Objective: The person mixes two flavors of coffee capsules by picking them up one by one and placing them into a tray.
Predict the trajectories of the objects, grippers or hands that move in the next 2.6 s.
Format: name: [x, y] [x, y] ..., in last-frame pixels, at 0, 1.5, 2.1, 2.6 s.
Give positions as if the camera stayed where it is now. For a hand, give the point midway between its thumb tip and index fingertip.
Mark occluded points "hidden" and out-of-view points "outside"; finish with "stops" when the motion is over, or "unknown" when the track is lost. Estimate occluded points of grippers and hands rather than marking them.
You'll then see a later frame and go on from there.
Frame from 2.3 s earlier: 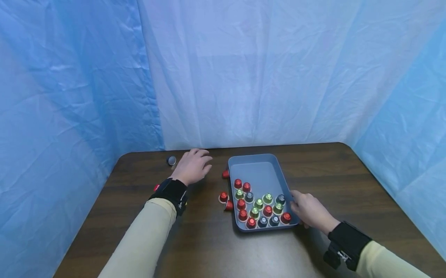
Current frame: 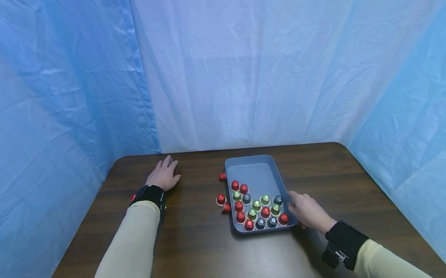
dark blue coffee capsule: [169, 161] hidden [169, 175] hidden
left hand: [177, 168] [170, 176] [169, 173] unknown

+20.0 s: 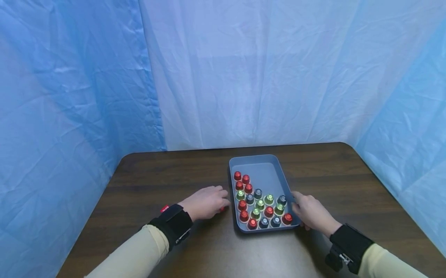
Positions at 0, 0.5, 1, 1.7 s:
red coffee capsule: [222, 209] [224, 206] [225, 202] [239, 187]
left hand: [223, 211] [221, 211] [226, 206] [238, 193]

